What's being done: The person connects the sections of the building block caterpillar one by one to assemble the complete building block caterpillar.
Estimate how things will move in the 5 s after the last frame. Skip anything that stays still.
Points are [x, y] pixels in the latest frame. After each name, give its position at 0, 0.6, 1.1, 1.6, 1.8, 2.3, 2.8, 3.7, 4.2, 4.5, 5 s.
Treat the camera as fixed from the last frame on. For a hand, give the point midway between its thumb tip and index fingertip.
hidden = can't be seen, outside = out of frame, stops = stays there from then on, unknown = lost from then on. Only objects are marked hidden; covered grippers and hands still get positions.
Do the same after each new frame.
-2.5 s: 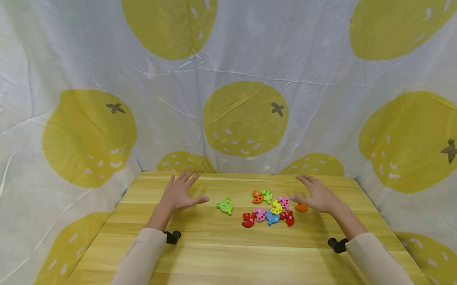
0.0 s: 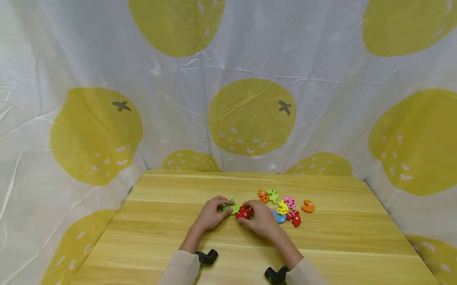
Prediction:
orange spotted caterpillar block: [264, 196] [264, 196] [264, 196] [264, 196] [263, 198] [263, 199] [263, 198] [249, 212] [244, 214] stops
right hand: [235, 215] [234, 215] [234, 217] [250, 202] [256, 199] [255, 201] [254, 200] [241, 214] [237, 216] stops

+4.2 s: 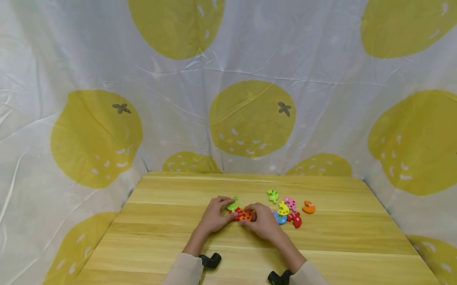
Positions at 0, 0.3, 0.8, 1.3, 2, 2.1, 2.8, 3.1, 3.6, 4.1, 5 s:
pink spotted caterpillar block: [265, 216] [265, 216] [265, 216] [265, 216] [266, 216] [266, 216] [260, 209] [256, 210] [251, 211] stops
right hand: [237, 217] [237, 218] [238, 219] [252, 213] [259, 218] [259, 217] [254, 211] [249, 212] [243, 214] [243, 215] [257, 208]

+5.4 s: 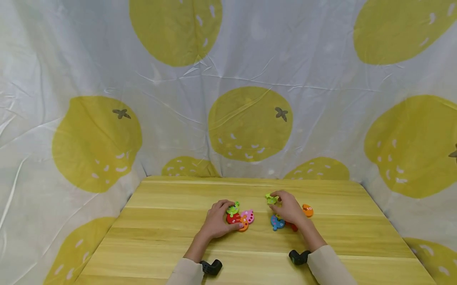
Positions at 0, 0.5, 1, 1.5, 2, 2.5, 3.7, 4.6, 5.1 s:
green caterpillar body block: [271, 199] [272, 200] [271, 199] [267, 202] [260, 207] [254, 211] stops
right hand: [266, 202] [265, 200] [265, 200] [261, 204] [254, 209] [247, 213] [257, 213] [273, 227] [275, 228]

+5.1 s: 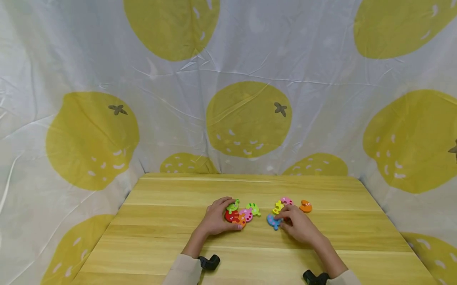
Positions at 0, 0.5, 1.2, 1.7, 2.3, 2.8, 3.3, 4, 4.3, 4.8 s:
blue caterpillar block: [273, 222] [270, 223] [269, 218] [265, 215] [258, 213] [256, 213] stops
right hand: [273, 224] [264, 226] [262, 219] [258, 215] [251, 213] [249, 214] [248, 215] [267, 209] [273, 211] [272, 214]

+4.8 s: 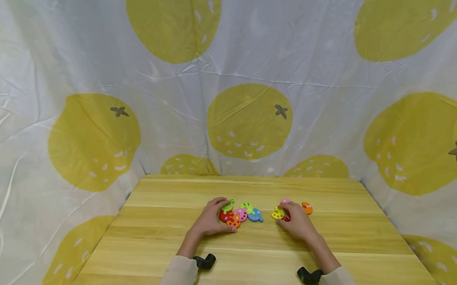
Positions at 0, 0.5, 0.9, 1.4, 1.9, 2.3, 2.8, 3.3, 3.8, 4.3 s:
yellow spotted caterpillar block: [278, 214] [277, 215] [276, 216] [276, 216] [273, 212] [266, 214] [263, 218] stops
right hand: [273, 216] [272, 215] [271, 217] [269, 218] [266, 214] [261, 216] [257, 220] [255, 221] [256, 220] [274, 217]

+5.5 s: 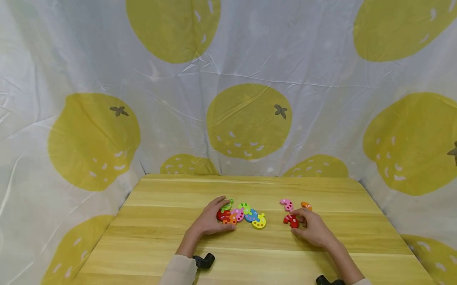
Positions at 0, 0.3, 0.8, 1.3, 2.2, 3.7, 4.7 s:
red caterpillar block: [292, 222] [292, 222] [291, 217] [277, 212] [265, 213] stops
right hand: [287, 223] [286, 223] [285, 219] [272, 216] [261, 217] [280, 207] [280, 210]

